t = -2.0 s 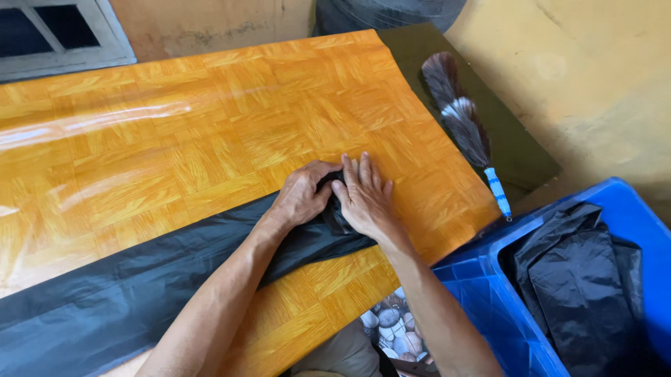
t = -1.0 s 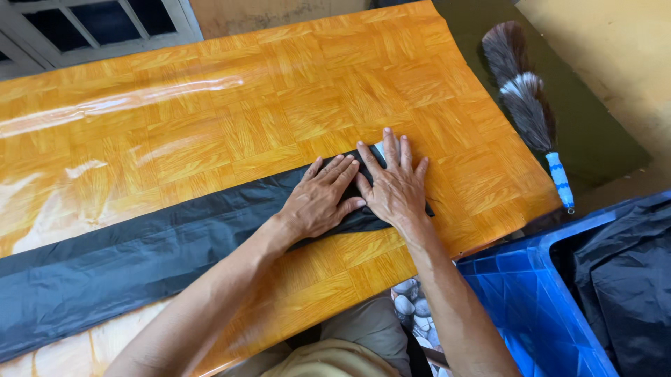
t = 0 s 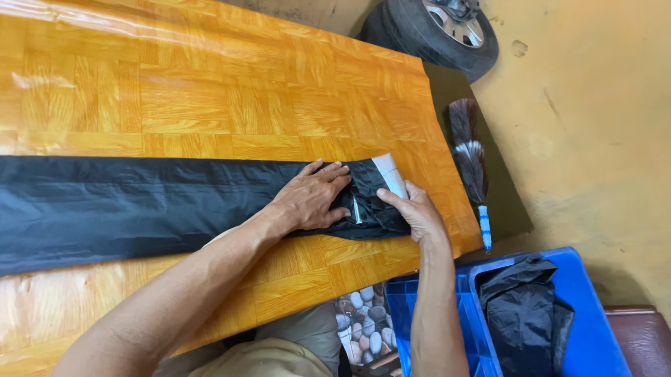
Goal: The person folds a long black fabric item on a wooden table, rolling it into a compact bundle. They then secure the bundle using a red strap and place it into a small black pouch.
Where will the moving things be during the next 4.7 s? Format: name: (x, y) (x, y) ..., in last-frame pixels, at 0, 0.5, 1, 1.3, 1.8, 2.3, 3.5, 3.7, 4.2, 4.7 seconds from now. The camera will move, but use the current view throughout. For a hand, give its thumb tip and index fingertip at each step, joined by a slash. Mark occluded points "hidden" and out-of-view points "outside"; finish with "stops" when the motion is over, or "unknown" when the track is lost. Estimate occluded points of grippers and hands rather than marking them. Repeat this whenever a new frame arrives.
black fabric garment with red accent: (178, 205) (150, 210) (109, 212) (111, 212) (107, 212) (90, 214) (108, 212) (107, 208) (130, 210) (126, 217)
left hand: (350, 220)/(350, 184) (332, 204)/(333, 185) (327, 157)/(321, 148) (318, 175)/(327, 151) (305, 150)/(319, 136) (320, 170)/(328, 134) (279, 184)/(278, 162) stops
right hand: (370, 197)/(383, 190) (361, 205)/(383, 182) (293, 231)/(307, 196) (344, 171)/(346, 164) (303, 184)/(318, 159) (300, 192)/(313, 163) (332, 156)/(325, 144) (315, 147)/(306, 141) (303, 147)/(301, 156) (309, 164)/(319, 147)

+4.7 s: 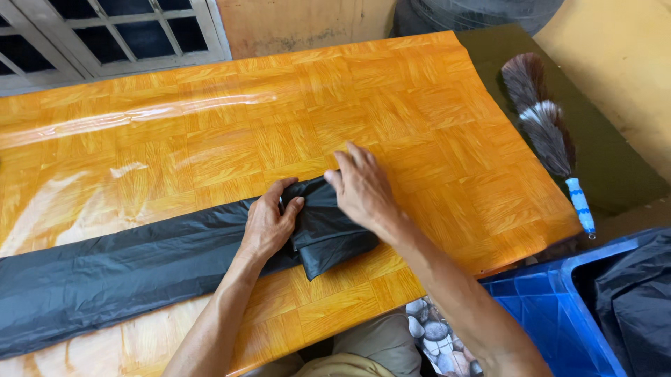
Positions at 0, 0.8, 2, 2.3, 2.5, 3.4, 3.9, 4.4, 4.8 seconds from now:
black fabric garment with red accent: (178, 260) (163, 261) (226, 232) (229, 234) (230, 232) (230, 229) (231, 227) (234, 229) (227, 234)
left hand: (300, 205)/(296, 184) (288, 207)/(277, 175) (348, 215)/(346, 180) (345, 217)/(346, 178) (348, 216)/(346, 180) (338, 231)/(333, 185) (341, 244)/(336, 195) (343, 244)/(350, 201) (339, 242)/(343, 204)
right hand: (324, 181)/(334, 161) (290, 227)/(306, 184) (357, 190)/(366, 165) (351, 193)/(359, 165) (351, 194)/(360, 164) (352, 197)/(354, 171) (334, 210)/(357, 167) (344, 221)/(368, 163) (430, 175)/(412, 166)

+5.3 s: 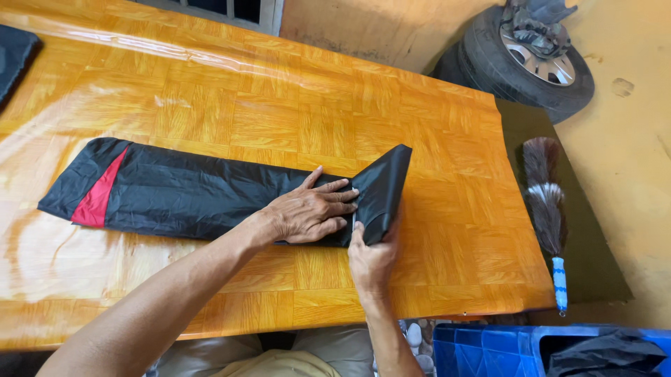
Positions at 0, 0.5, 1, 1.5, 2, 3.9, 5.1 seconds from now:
black fabric garment with red accent: (236, 197) (217, 196) stops
left hand: (347, 226)/(359, 212) (326, 174)/(325, 149) (307, 157)/(294, 133) (303, 191)/(301, 170) (296, 189)/(296, 158) (304, 229)/(302, 182) (310, 233)/(311, 185)
right hand: (359, 227)/(394, 204) (329, 270)/(323, 204) (308, 192)/(323, 167) (305, 201)/(322, 169) (315, 197)/(336, 172) (488, 345)/(470, 307) (310, 203)/(325, 174)

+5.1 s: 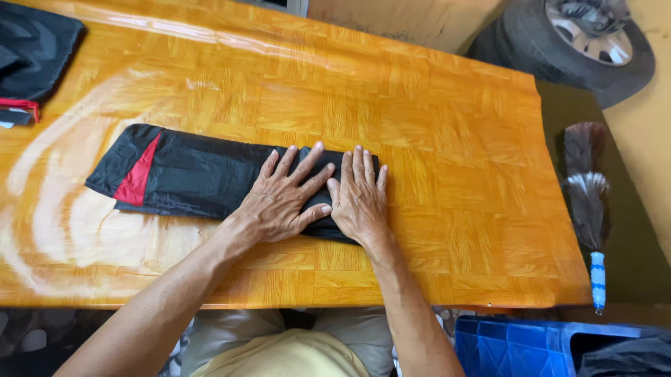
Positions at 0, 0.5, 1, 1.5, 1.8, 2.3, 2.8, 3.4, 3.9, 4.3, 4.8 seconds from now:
black fabric garment with red accent: (239, 182) (234, 182) (239, 184) (237, 178) (250, 175) (263, 177) (267, 172) (300, 182) (302, 183) (301, 181) (296, 188)
left hand: (330, 219)/(333, 171) (326, 219)/(327, 173) (326, 218)/(326, 171) (326, 217)/(321, 171) (288, 201)/(264, 177) (231, 166)/(196, 183) (223, 150)/(193, 153) (244, 178)/(262, 146) (245, 200)/(270, 181) (290, 180)/(281, 134) (297, 197)/(306, 161)
right hand: (331, 190)/(347, 162) (501, 291)/(490, 270) (410, 307)/(413, 303) (314, 168)/(305, 143) (309, 171)/(306, 145) (312, 171)/(313, 144) (314, 169)/(316, 144) (313, 169)/(315, 146) (311, 172)/(312, 146) (310, 172)/(310, 144) (310, 170)/(309, 141)

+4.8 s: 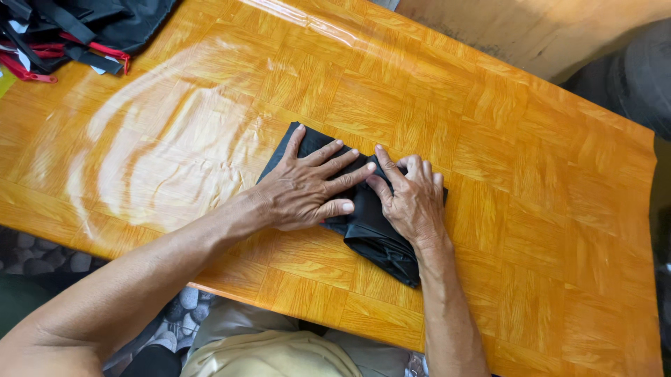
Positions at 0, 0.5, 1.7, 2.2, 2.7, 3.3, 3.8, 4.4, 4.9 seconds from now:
black fabric garment with red accent: (352, 201) (353, 198) (359, 202) (360, 199) (371, 213) (378, 212) (371, 209) (350, 194) (324, 200)
left hand: (353, 214)/(371, 176) (350, 227)/(369, 179) (349, 228)/(378, 195) (350, 229)/(376, 195) (368, 242)/(389, 206) (369, 244)/(386, 205) (368, 243)/(386, 205) (359, 246)/(363, 212) (348, 271)/(364, 245)
right hand: (371, 185)/(378, 153) (371, 187)/(376, 161) (348, 215)/(402, 163) (371, 213)/(427, 184) (384, 221)/(439, 183) (503, 182)/(458, 175) (483, 168)/(410, 170) (424, 132)/(373, 163) (338, 138)/(369, 165)

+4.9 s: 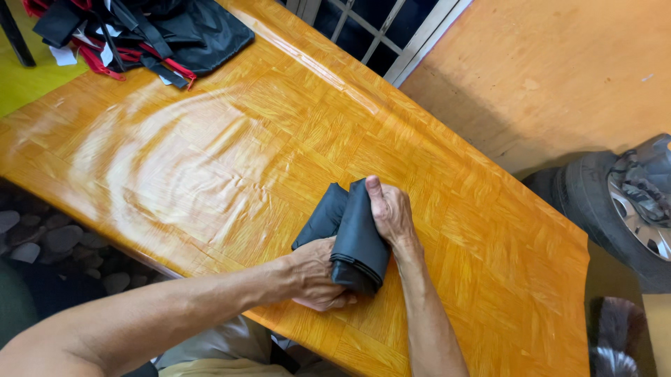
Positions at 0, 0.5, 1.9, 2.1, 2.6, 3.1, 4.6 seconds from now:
black fabric garment with red accent: (348, 232) (339, 235) (390, 255) (389, 250) (407, 217) (432, 190) (421, 200)
left hand: (357, 300)/(374, 279) (349, 340)/(373, 312) (379, 274)/(380, 228) (388, 265)/(392, 229) (418, 209)/(404, 203) (419, 180)/(406, 166) (420, 229)/(390, 202)
right hand: (374, 183)/(390, 211) (337, 181)/(357, 211) (425, 244)/(430, 238) (422, 243)/(418, 236) (404, 229)/(443, 216) (399, 218)/(414, 208) (423, 252)/(481, 230)

